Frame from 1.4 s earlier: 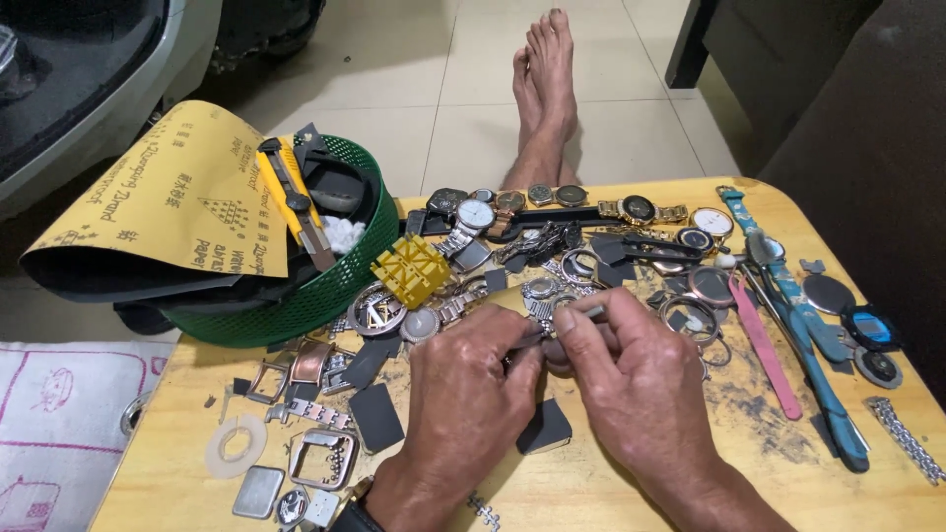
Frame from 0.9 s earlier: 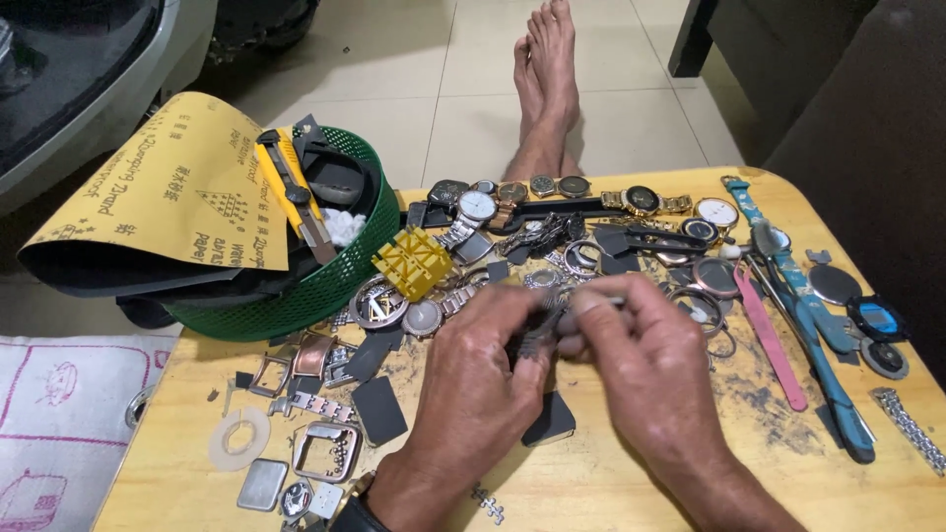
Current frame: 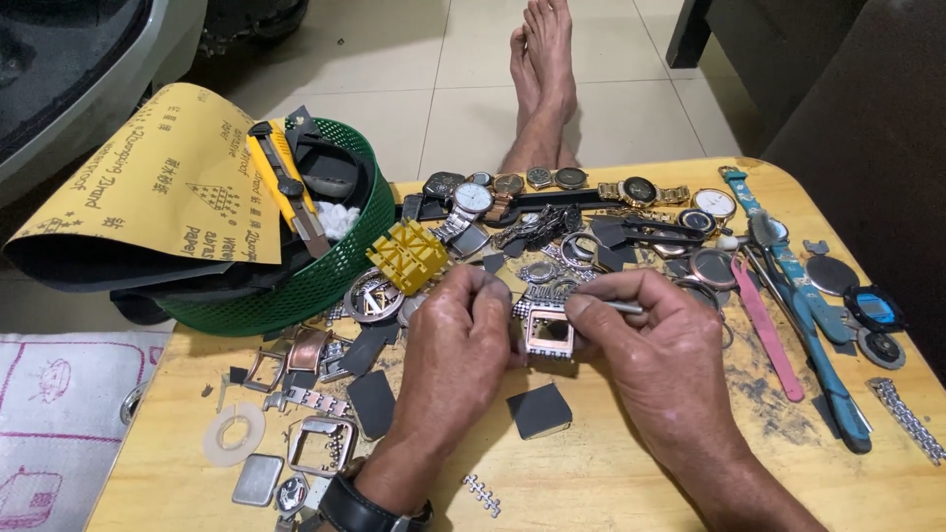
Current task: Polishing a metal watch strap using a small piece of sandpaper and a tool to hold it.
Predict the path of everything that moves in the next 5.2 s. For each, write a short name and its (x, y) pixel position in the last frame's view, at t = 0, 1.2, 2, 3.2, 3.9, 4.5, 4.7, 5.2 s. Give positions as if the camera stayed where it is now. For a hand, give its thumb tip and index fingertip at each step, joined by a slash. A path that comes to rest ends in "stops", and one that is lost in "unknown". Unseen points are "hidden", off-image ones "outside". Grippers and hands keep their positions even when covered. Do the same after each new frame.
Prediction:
rectangular watch case with metal link strap: (547, 331) (522, 320) (516, 315) (489, 308) stops
thin metal rod tool: (621, 307) (603, 305) hidden (612, 333) (541, 347) (531, 340) hidden hidden
dark square sandpaper piece: (540, 411) (540, 411) (540, 411) (570, 366) (534, 330) stops
narrow dark sandpaper scrap: (364, 349) (364, 349) (364, 349) (364, 349) (364, 349) (356, 337) (363, 314) (398, 331)
left hand: (499, 294)/(514, 305) (508, 303)/(524, 277) (506, 291)/(505, 274) (576, 388)/(569, 361) (507, 334)/(515, 336) (372, 358)/(356, 367) (379, 337)/(365, 348) (375, 430)/(365, 394)
right hand: (578, 313)/(579, 299) (570, 315)/(560, 296) (570, 314)/(562, 298) (650, 336)/(656, 332) (555, 362)/(560, 346) (526, 355)/(541, 329) (530, 349)/(542, 339) (529, 348)/(542, 328)

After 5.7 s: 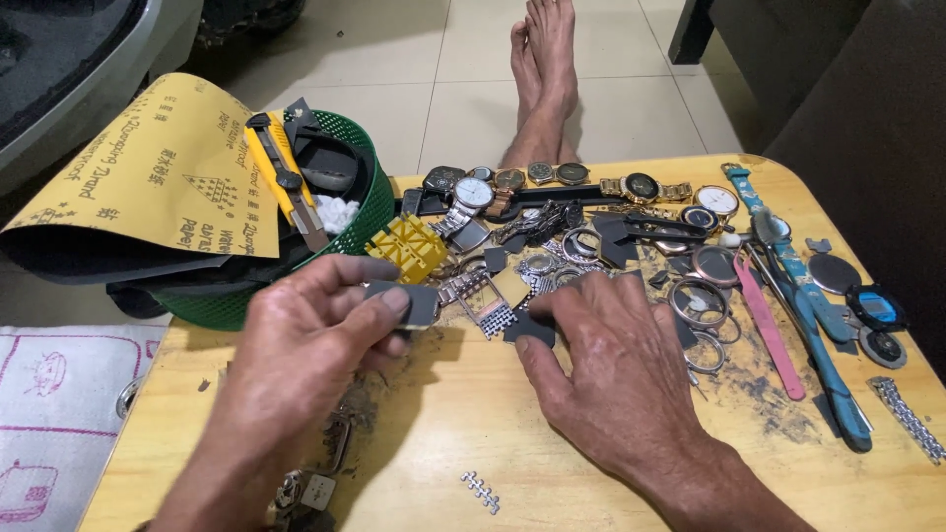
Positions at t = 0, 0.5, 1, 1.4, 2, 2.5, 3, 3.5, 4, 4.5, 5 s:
rectangular watch case with metal link strap: (488, 306) (491, 306) (493, 306) (479, 287) (523, 287) (563, 319) (564, 335) (561, 331) (553, 331) (557, 299) (548, 303)
dark rectangular sandpaper piece: (405, 303) (541, 313) (605, 296) (593, 291) (561, 301) (588, 303) (579, 290) (586, 293) (578, 291) (600, 279) (576, 289)
left hand: (391, 309)/(391, 276) (542, 337)/(550, 356) (483, 298)/(462, 274) (455, 274)/(449, 276) (494, 267)/(511, 272) (553, 320)/(562, 314) (568, 328)/(574, 344) (560, 330)/(571, 346) (545, 320)/(564, 324) (581, 313)/(589, 288) (558, 313)/(568, 326)
right hand: (528, 345)/(539, 322) (560, 315)/(556, 320) (584, 302)/(582, 291) (583, 300)/(581, 282) (565, 309)/(554, 276) (578, 324)/(585, 263) (579, 306)/(579, 272) (573, 292)/(571, 260) (555, 300)/(557, 261) (574, 282)/(572, 251) (583, 275)/(575, 252)

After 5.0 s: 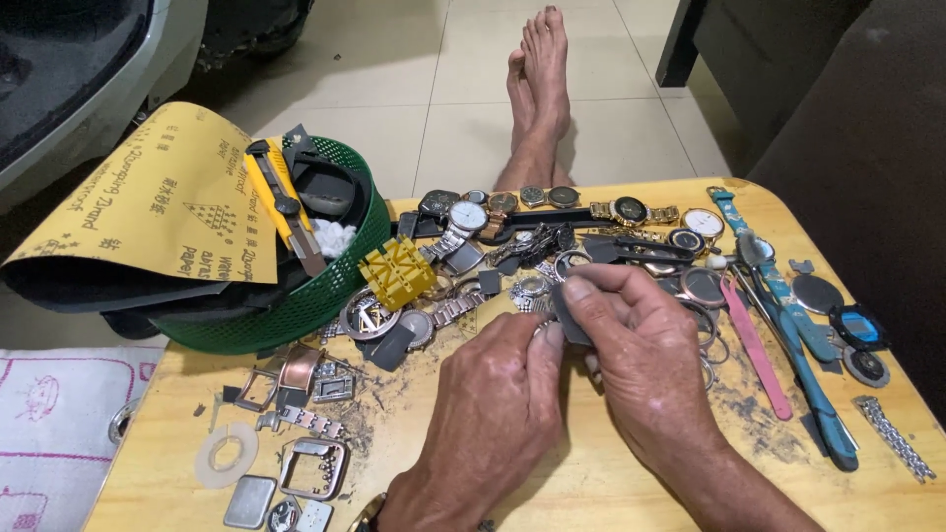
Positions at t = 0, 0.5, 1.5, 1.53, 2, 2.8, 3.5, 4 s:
rectangular watch case with metal link strap: (544, 325) (536, 362) (537, 355) (537, 355) (541, 359) (543, 357) (540, 339) (534, 348)
dark rectangular sandpaper piece: (571, 313) (546, 335) (551, 335) (548, 337) (554, 339) (555, 339) (555, 330) (547, 316)
left hand: (553, 335)/(563, 347) (529, 339)/(567, 350) (544, 332)/(569, 343) (542, 333)/(570, 342) (540, 343)/(576, 342) (544, 342)/(569, 352) (546, 329)/(565, 316) (533, 326)/(559, 328)
right hand: (577, 297)/(570, 274) (544, 321)/(546, 287) (552, 317)/(556, 308) (551, 318)/(555, 309) (552, 326)/(558, 279) (550, 317)/(553, 281) (552, 313)/(550, 280) (549, 311)/(551, 293)

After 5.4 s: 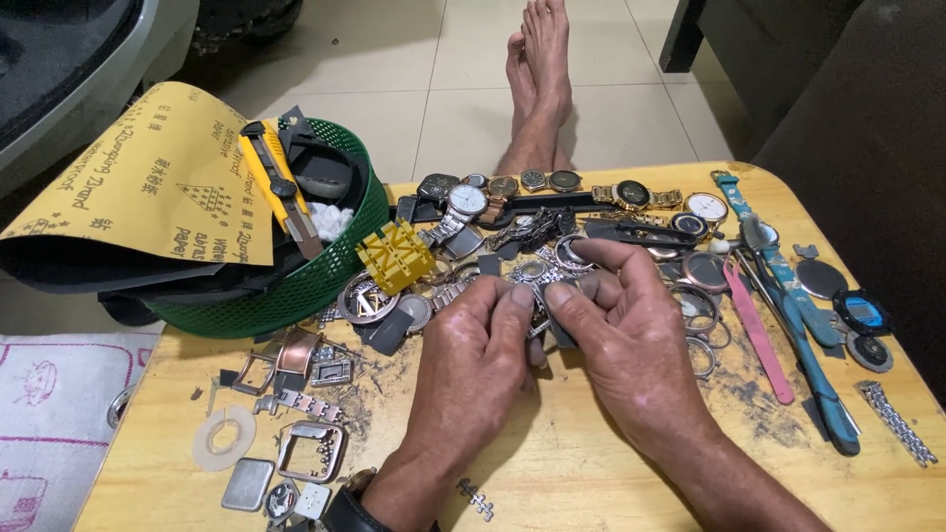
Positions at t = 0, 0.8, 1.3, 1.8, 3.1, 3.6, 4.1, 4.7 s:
left hand: (527, 300)/(536, 326) (520, 300)/(535, 313) (533, 303)/(547, 320) (523, 302)/(535, 307) (531, 307)/(544, 324) (528, 302)/(537, 306) (534, 309)/(544, 310) (542, 313)/(555, 319)
right hand: (559, 301)/(575, 245) (550, 309)/(562, 255) (565, 288)/(568, 263) (556, 308)/(562, 260) (559, 297)/(569, 257) (556, 305)/(571, 249) (556, 296)/(569, 258) (563, 291)/(572, 261)

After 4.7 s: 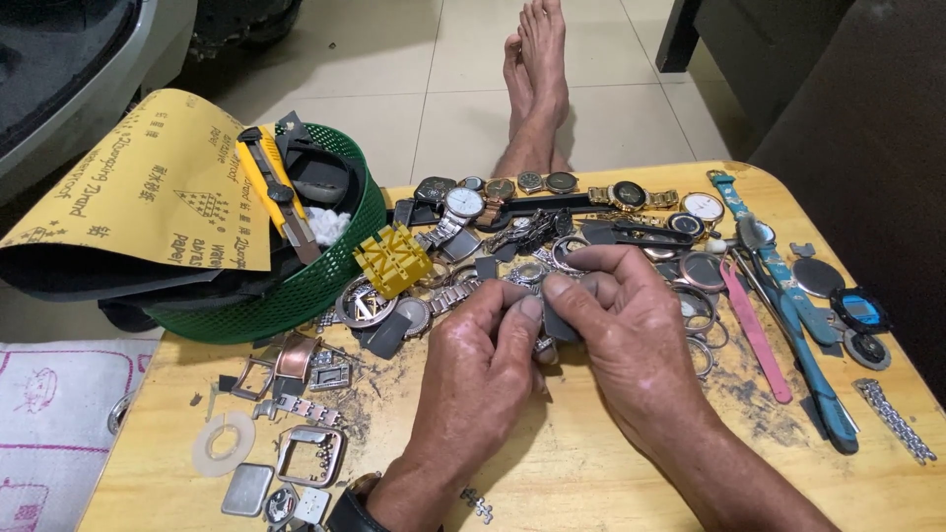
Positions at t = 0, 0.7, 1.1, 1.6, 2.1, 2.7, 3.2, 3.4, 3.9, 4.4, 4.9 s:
rectangular watch case with metal link strap: (542, 328) (530, 308) (528, 311) (535, 324) (539, 320) (529, 319) (528, 308) (531, 309) (528, 317) stops
dark rectangular sandpaper piece: (559, 315) (549, 335) (544, 331) (551, 321) (555, 314) (546, 331) (548, 330) (551, 323) (544, 326) stops
left hand: (537, 313)/(551, 319) (523, 303)/(533, 313) (523, 304)/(533, 314) (532, 309)/(544, 320) (533, 309)/(545, 316) (523, 308)/(533, 311) stops
right hand: (559, 291)/(568, 261) (546, 309)/(552, 265) (543, 308)/(552, 262) (554, 298)/(560, 266) (559, 289)/(560, 265) (546, 305)/(561, 253) (549, 302)/(555, 260) (551, 297)/(557, 260) (547, 298)/(553, 265) (546, 300)/(550, 271) (545, 303)/(547, 272)

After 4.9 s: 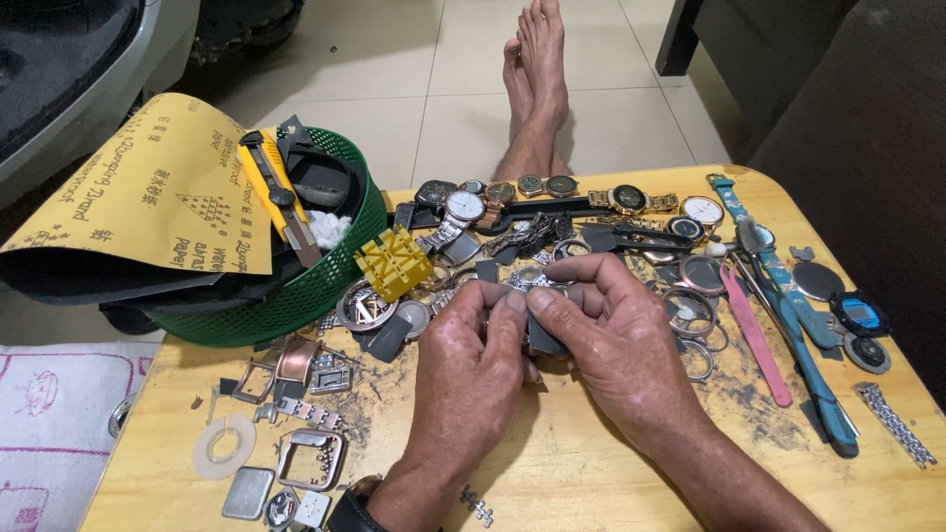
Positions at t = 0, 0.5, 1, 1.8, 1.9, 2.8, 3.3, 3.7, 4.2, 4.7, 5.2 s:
dark rectangular sandpaper piece: (542, 331) (554, 314) (546, 328) (543, 326) (540, 320) (542, 319) (540, 320) (539, 321) (545, 313) (553, 307) (544, 327)
left hand: (522, 306)/(532, 316) (532, 312)/(541, 323) (527, 308)/(543, 317) (521, 308)/(539, 315) (520, 306)/(537, 316) (523, 305)/(539, 319) (521, 304)/(536, 319) (519, 306)/(535, 319) (522, 309)/(541, 314) (528, 310)/(546, 330) (515, 304)/(532, 313)
right hand: (544, 306)/(546, 275) (559, 290)/(558, 263) (549, 303)/(550, 265) (541, 300)/(543, 266) (536, 296)/(540, 270) (540, 292)/(543, 270) (542, 294)/(547, 265) (540, 296)/(545, 261) (544, 294)/(528, 270) (554, 288)/(556, 258) (544, 299)/(550, 255)

